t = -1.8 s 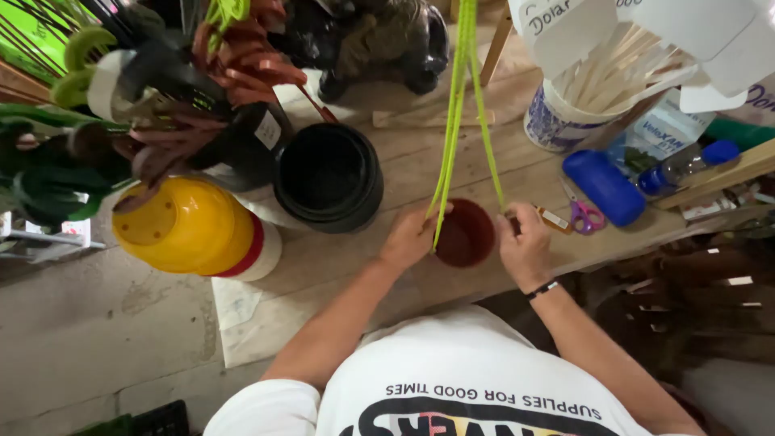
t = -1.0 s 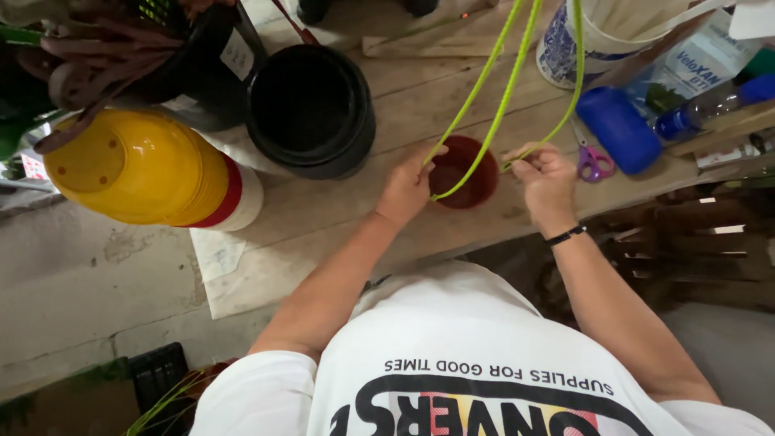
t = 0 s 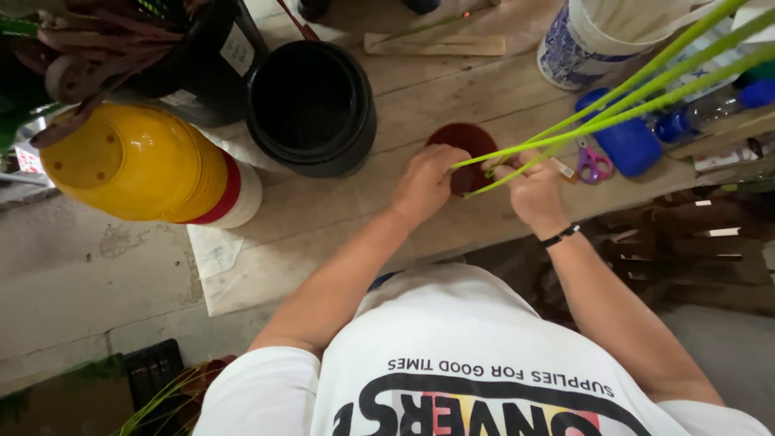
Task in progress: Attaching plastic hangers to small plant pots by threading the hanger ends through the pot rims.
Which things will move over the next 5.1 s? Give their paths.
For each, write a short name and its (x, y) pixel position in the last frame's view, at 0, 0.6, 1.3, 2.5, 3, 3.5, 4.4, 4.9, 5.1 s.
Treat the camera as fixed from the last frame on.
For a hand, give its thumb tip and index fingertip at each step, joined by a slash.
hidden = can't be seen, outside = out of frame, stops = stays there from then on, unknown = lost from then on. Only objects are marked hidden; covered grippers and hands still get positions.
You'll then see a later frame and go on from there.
small reddish-brown pot: (465, 155) (476, 173) (479, 173) (482, 173) (479, 171) (477, 170) stops
lime green plastic hanger: (630, 107) (420, 94) (505, 55) (518, 45) (532, 76) (549, 71) (601, 73) (560, 44) (570, 44)
left hand: (453, 161)/(473, 157) (446, 169)/(466, 148) (453, 156)/(468, 135) (455, 157)/(475, 135) (443, 160)/(462, 138) (459, 154)/(464, 132) (438, 151)/(429, 139) (431, 150)/(433, 147) (433, 149)/(433, 147)
right hand: (495, 167)/(491, 159) (514, 150)/(512, 144) (513, 144)/(513, 142) (518, 145)/(518, 148) unknown

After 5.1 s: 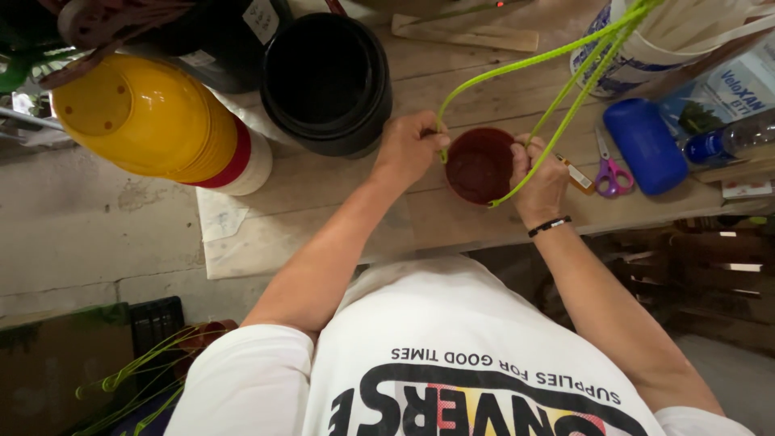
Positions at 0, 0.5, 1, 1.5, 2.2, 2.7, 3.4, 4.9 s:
lime green plastic hanger: (603, 42) (605, 40) (611, 48) (619, 62) (585, 46) (560, 37) (583, 45) (532, 29)
right hand: (516, 144)/(515, 150) (516, 144)/(517, 154) (516, 143)/(513, 147) (514, 142)/(515, 150) (514, 143)/(516, 154) (515, 143)/(514, 150) (514, 144)/(515, 150) (503, 157)/(513, 143)

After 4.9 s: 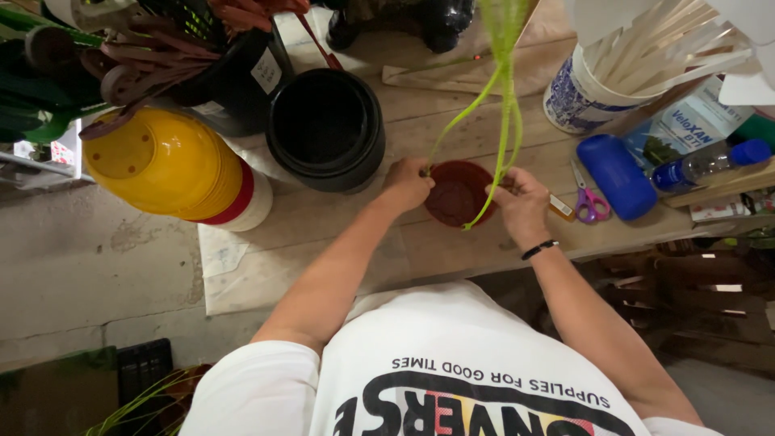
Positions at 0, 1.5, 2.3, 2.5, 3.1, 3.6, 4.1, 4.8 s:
small reddish-brown pot: (460, 194) (459, 189) (454, 190) (454, 190) (370, 325) outside (203, 424) (214, 403)
lime green plastic hanger: (504, 79) (527, 73) (511, 37) (511, 37) outside outside outside outside
left hand: (435, 182)/(430, 169) (436, 171)/(426, 160) (429, 149)/(414, 76) (501, 82)/outside outside outside outside outside
right hand: (489, 187)/(497, 175) (491, 178)/(497, 171) (525, 189)/(532, 170) (520, 189)/(519, 177) (477, 242)/(470, 241) (337, 349)/(331, 346) (165, 352)/(161, 352) (189, 322)/(206, 311)

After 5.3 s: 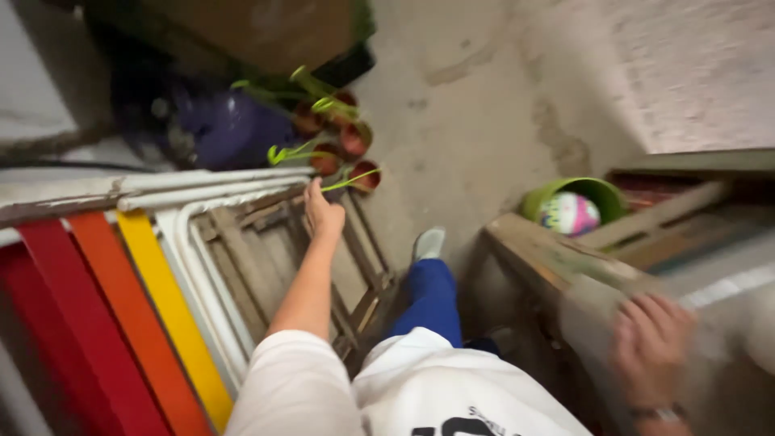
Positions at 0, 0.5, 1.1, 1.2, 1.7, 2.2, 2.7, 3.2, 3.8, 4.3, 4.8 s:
left hand: (332, 205)/(321, 178) (558, 367)/(596, 362) outside outside outside outside outside outside outside unknown
right hand: (628, 316)/(623, 304) outside outside outside outside outside outside outside outside outside outside

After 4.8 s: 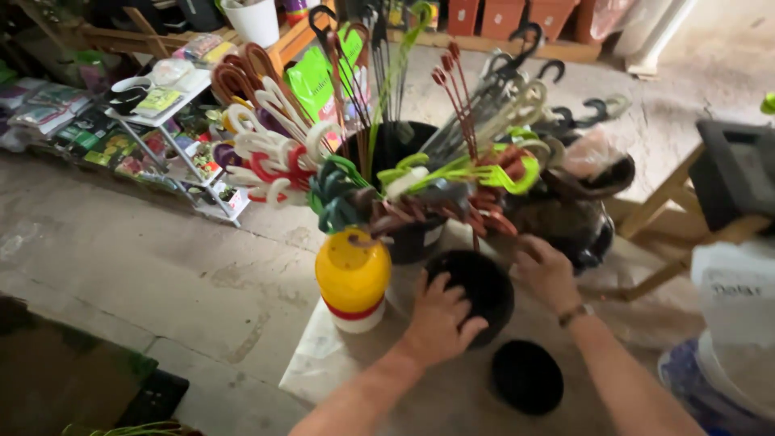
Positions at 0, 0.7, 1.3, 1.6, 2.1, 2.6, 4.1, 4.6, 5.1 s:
reddish-brown plastic hanger: (470, 139) (519, 123) (508, 141) (535, 152) (495, 143) (550, 155) hidden hidden hidden
lime green plastic hanger: (387, 91) (387, 91) (387, 91) (387, 91) (387, 91) (387, 91) (387, 91) (387, 91) (439, 140)
left hand: (488, 321)/(465, 312) (481, 315)/(459, 311) (480, 316)/(457, 314) (477, 318)/(450, 318) (474, 315)/(445, 315) (477, 318)/(447, 317) (466, 324)/(453, 311) unknown
right hand: (521, 256)/(517, 243) (516, 215)/(520, 208) (595, 172)/(585, 160) (631, 177)/(626, 180) (550, 189)/(540, 189) (568, 180)/(566, 194) (405, 82)/(400, 64) (376, 95)/(350, 71) (427, 126)/(424, 108)

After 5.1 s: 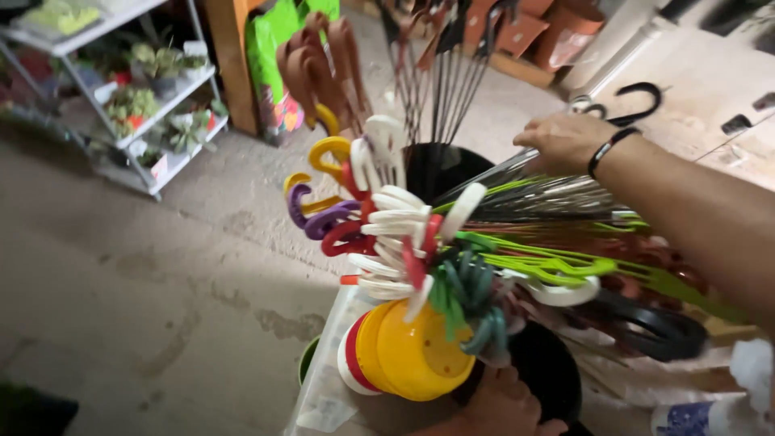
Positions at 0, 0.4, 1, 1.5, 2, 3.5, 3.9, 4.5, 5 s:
lime green plastic hanger: (521, 184) (532, 208) (589, 407) outside outside (686, 412) outside outside outside
left hand: (558, 431)/(523, 412) (564, 432)/(524, 408) (575, 431)/(529, 411) outside outside outside outside outside outside
right hand: (525, 171)/(516, 145) (579, 189)/(577, 198) unknown

